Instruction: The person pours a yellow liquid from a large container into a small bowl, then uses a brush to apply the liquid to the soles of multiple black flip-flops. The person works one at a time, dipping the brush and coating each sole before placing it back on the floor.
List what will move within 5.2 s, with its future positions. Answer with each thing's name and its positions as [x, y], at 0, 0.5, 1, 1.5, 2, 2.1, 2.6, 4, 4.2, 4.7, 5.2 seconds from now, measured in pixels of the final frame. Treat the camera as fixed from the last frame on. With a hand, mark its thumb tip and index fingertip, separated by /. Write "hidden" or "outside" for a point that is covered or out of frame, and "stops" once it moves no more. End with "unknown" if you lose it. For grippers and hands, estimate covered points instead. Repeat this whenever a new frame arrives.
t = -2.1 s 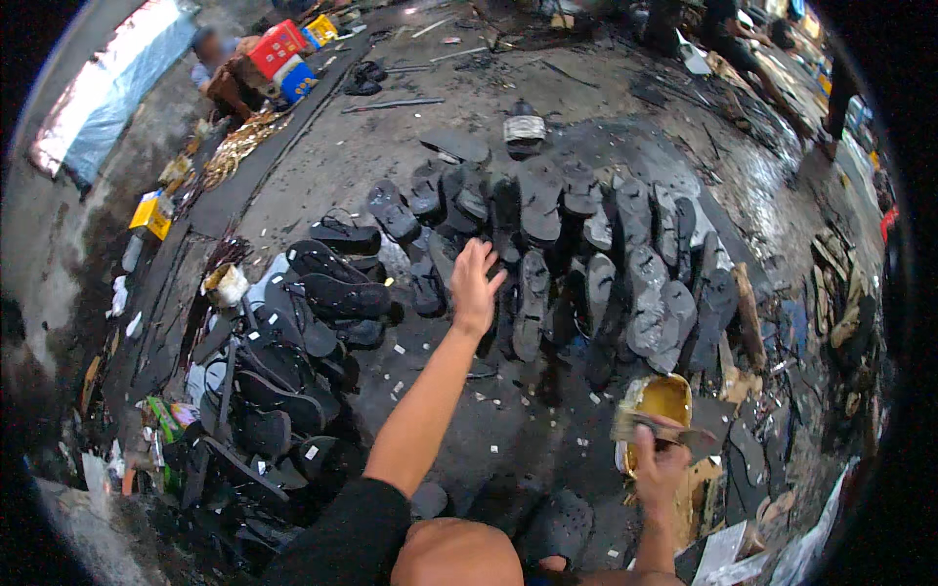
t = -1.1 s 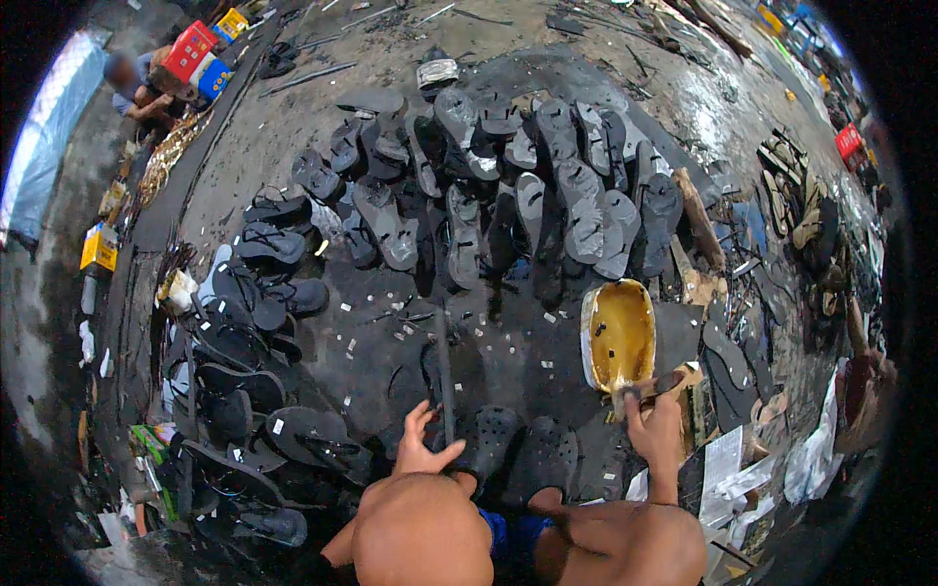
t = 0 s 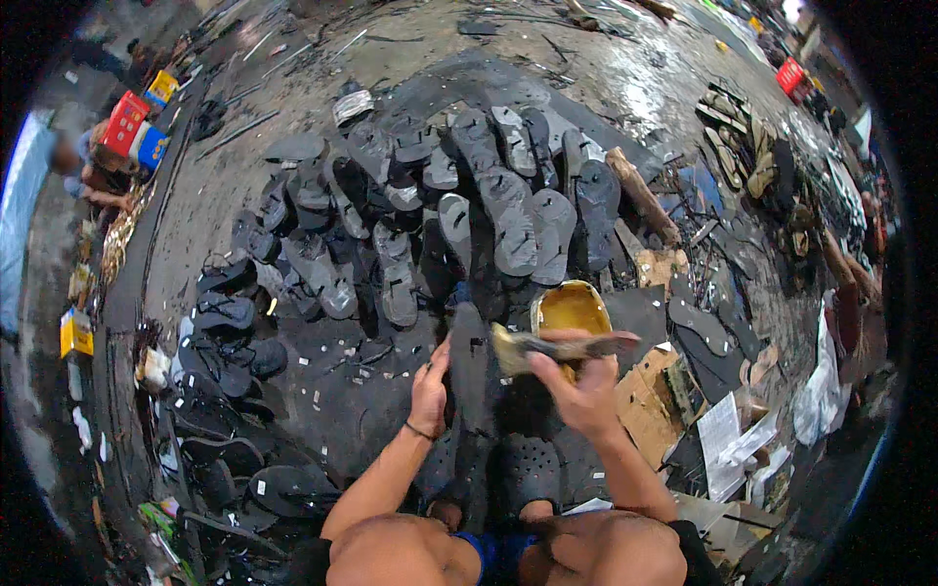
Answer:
wooden-handled glue brush: [554, 347] [498, 379] [508, 354] [427, 411] [424, 399] [447, 385] [611, 336] [449, 360] [451, 400] [442, 399] [458, 383]
black flip-flop: [469, 374] [453, 377] [426, 429] [403, 319] [407, 323] [386, 320] [337, 278] stops
black flip-flop: [296, 491] [296, 491] [296, 491] [296, 491] [301, 496] [302, 497] [307, 502] [423, 423] [418, 403] [410, 403] [373, 341]
left hand: [441, 356]/[457, 342] [421, 361]/[448, 355] [388, 423]/[445, 418] [382, 342]/[438, 344] [374, 336]/[430, 330] [356, 320]/[409, 312] [380, 517]/[370, 492] [392, 384]/[421, 368] [393, 385]/[429, 373] [371, 392]/[422, 380] [337, 349]/[400, 338]
right hand: [522, 368]/[528, 349] [483, 370]/[491, 354] [511, 348]/[501, 342] [438, 394]/[438, 379] [432, 402]/[433, 386] [439, 398]/[442, 379] [596, 337]/[603, 324] [444, 372]/[447, 351] [441, 394]/[443, 373] [451, 387]/[445, 379] [447, 380]/[450, 362]

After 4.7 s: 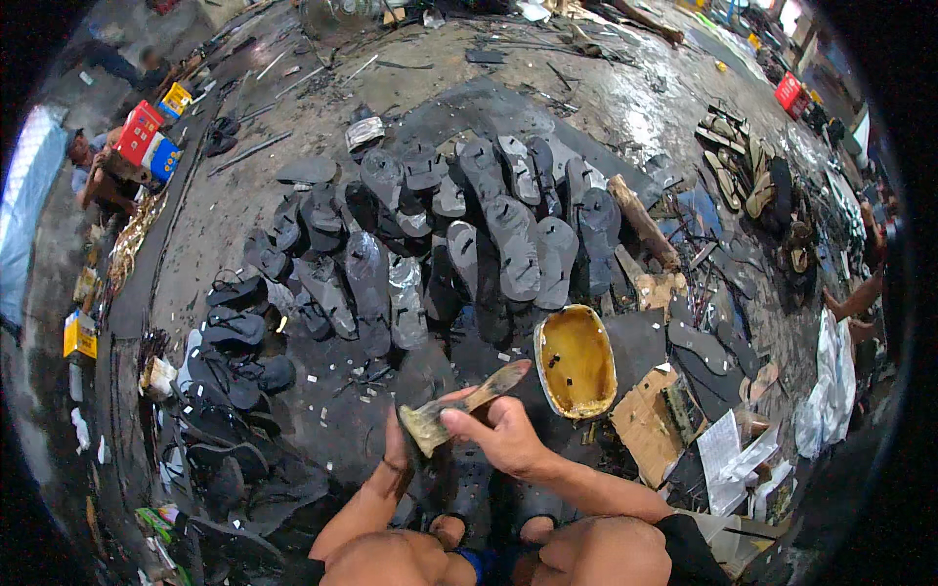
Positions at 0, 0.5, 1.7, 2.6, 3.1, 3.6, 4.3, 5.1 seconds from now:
wooden-handled glue brush: [457, 407] [472, 394] [619, 357] [581, 407] [474, 394] [466, 403] [494, 377] [481, 385]
black flip-flop: [427, 410] [396, 350] [428, 263] stops
black flip-flop: hidden hidden [232, 468] [467, 450] [446, 411] [448, 437] [461, 406] [414, 342]
left hand: [389, 401]/[438, 391] [361, 357]/[419, 350] [312, 440]/[278, 414] [481, 456]/[470, 417] [419, 373]/[446, 366] [399, 394]/[425, 390] [418, 385]/[468, 384] [371, 345]/[425, 339]
right hand: [466, 395]/[461, 389] [462, 391]/[466, 374] [601, 355]/[613, 344] [562, 421]/[567, 410] [471, 393]/[472, 377] [457, 415]/[455, 403] [483, 384]/[485, 367] [468, 387]/[473, 372]

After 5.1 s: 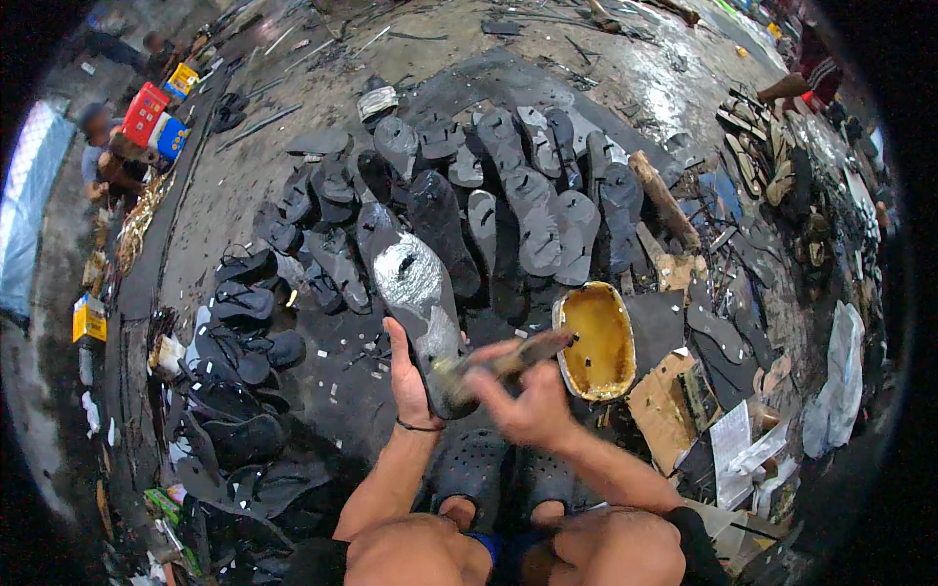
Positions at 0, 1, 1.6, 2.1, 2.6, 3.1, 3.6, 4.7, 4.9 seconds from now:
wooden-handled glue brush: [495, 366] [548, 379] [664, 299] [641, 356] [597, 391] [540, 321] [533, 348] [489, 373] [535, 323]
black flip-flop: [424, 319] [525, 310] [668, 232] stops
black flip-flop: hidden hidden [248, 439] [392, 393] [465, 411] [479, 388] [468, 371] [438, 316] [408, 311]
left hand: [378, 323]/[436, 316] [487, 356]/[487, 335] [274, 461]/[237, 416] [347, 472]/[343, 443] [484, 423]/[468, 382] [443, 346]/[474, 341] [426, 356]/[452, 350] [395, 324]/[458, 319] [382, 331]/[444, 326]
right hand: [482, 368]/[487, 353] [535, 372]/[528, 375] [662, 285]/[663, 290] [629, 359]/[641, 346] [592, 399]/[595, 384] [510, 345]/[519, 330] [504, 355]/[510, 340] [484, 367]/[493, 348] [497, 354]/[504, 338]

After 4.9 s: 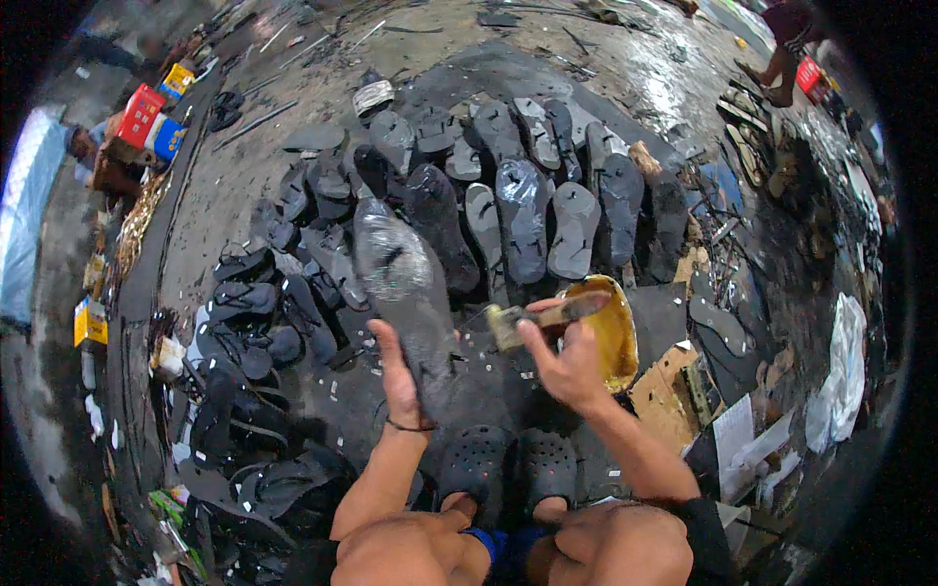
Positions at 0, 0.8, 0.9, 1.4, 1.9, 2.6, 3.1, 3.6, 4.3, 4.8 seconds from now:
wooden-handled glue brush: [539, 316] [643, 269] [676, 303] [642, 390] [517, 318] [529, 348] [537, 324] [545, 318] [600, 236] [638, 319]
black flip-flop: [409, 305] [615, 214] stops
black flip-flop: [309, 318] [259, 336] [320, 339] [461, 417] [471, 387] [447, 414] [424, 317] [429, 300] [579, 183] [562, 194]
black flip-flop: hidden hidden hidden hidden [293, 484] [293, 484] [293, 484] [293, 484] [284, 485] [340, 425]
left hand: [382, 326]/[446, 320] [305, 354]/[279, 335] [328, 400]/[299, 370] [472, 435]/[459, 400] [436, 352]/[469, 339] [406, 365]/[454, 365] [388, 321]/[452, 311] [379, 313]/[446, 305] [363, 472]/[343, 425] [337, 485]/[336, 452]
right hand: [501, 348]/[508, 332] [650, 260]/[653, 269] [654, 291]/[656, 297] [630, 388]/[649, 379] [504, 335]/[514, 317] [540, 340]/[529, 340] [515, 337]/[521, 329] [521, 330]/[528, 319] [592, 224]/[587, 239] [626, 327]/[638, 318]

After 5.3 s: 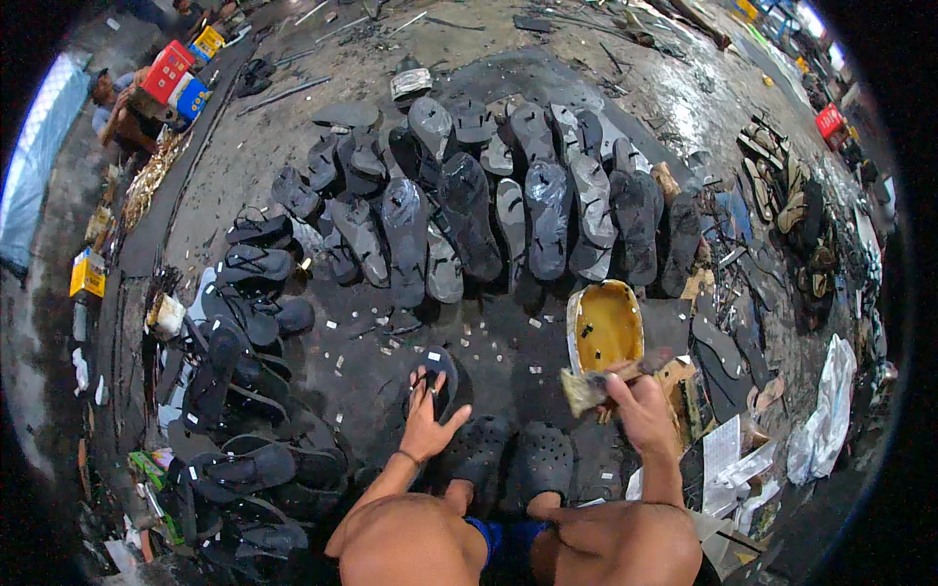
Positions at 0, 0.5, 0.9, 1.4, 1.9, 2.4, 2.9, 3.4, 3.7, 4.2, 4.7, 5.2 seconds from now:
wooden-handled glue brush: [610, 379] [510, 355] [547, 314] [505, 358] [513, 358] [611, 334] [675, 333] [644, 384] [621, 393] [526, 340] [519, 357] [532, 341]
black flip-flop: [432, 396] [466, 376] [473, 368] [466, 316] [464, 295] [521, 162] [519, 143] stops
black flip-flop: hidden hidden hidden hidden hidden hidden [214, 391] [432, 406] [438, 390] [474, 376] [484, 367] [449, 306]
left hand: [459, 409]/[434, 374] [428, 352]/[461, 344] [429, 344]/[454, 337] [415, 329]/[471, 332] [417, 298]/[482, 306] [470, 163]/[507, 171] [269, 340]/[236, 321] [419, 449]/[439, 418] [465, 412]/[445, 381] [443, 334]/[471, 332] [442, 340]/[474, 339] [413, 301]/[473, 302]
right hand: [601, 383]/[600, 375] [500, 357]/[503, 343] [513, 336]/[517, 323] [500, 361]/[503, 346] [511, 349]/[515, 335] [595, 340]/[599, 325] [646, 352]/[664, 336] [628, 393]/[644, 386] [601, 404]/[606, 393] [509, 348]/[517, 327] [509, 362]/[508, 352] [524, 348]/[530, 338]

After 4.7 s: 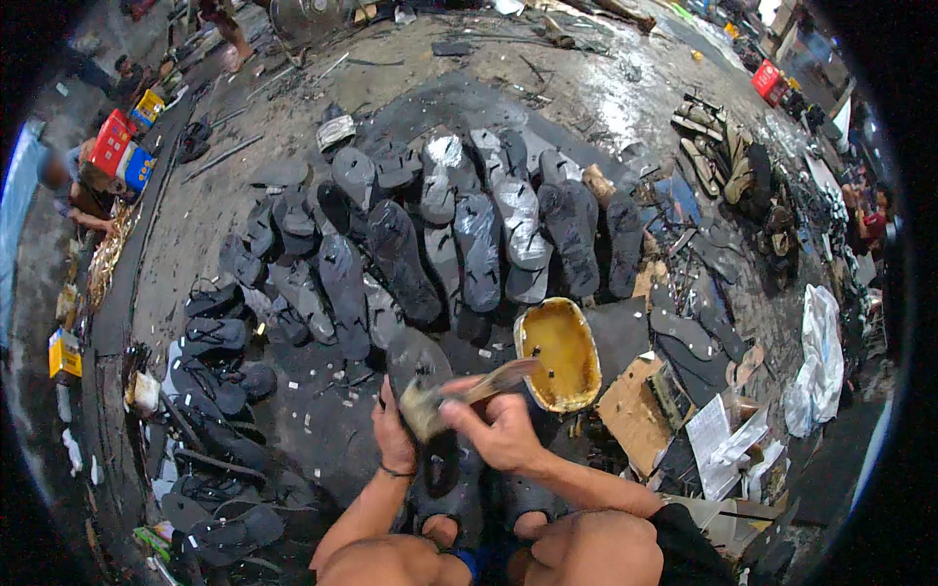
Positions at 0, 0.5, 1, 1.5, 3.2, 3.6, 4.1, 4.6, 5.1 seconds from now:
wooden-handled glue brush: [460, 396] [473, 378] [489, 347] [481, 421] [599, 397] [510, 341] [493, 375] [465, 380] [480, 355]
black flip-flop: [429, 410] [388, 356] [390, 350] [416, 351] [439, 178] stops
black flip-flop: hidden hidden hidden hidden [458, 373] [454, 409] [436, 393] [386, 355] [392, 342]
left hand: [389, 389]/[421, 382] [352, 357]/[411, 348] [346, 350]/[411, 346] [379, 361]/[425, 354] [484, 390]/[469, 356] [418, 362]/[445, 349] [405, 379]/[423, 364] [351, 358]/[408, 355] [346, 346]/[404, 336]
right hand: [451, 402]/[450, 392] [465, 386]/[470, 375] [472, 365]/[474, 356] [459, 433]/[467, 438] [583, 399]/[580, 401] [484, 360]/[487, 347] [474, 380]/[475, 371] [460, 384]/[465, 371] [462, 371]/[467, 361]

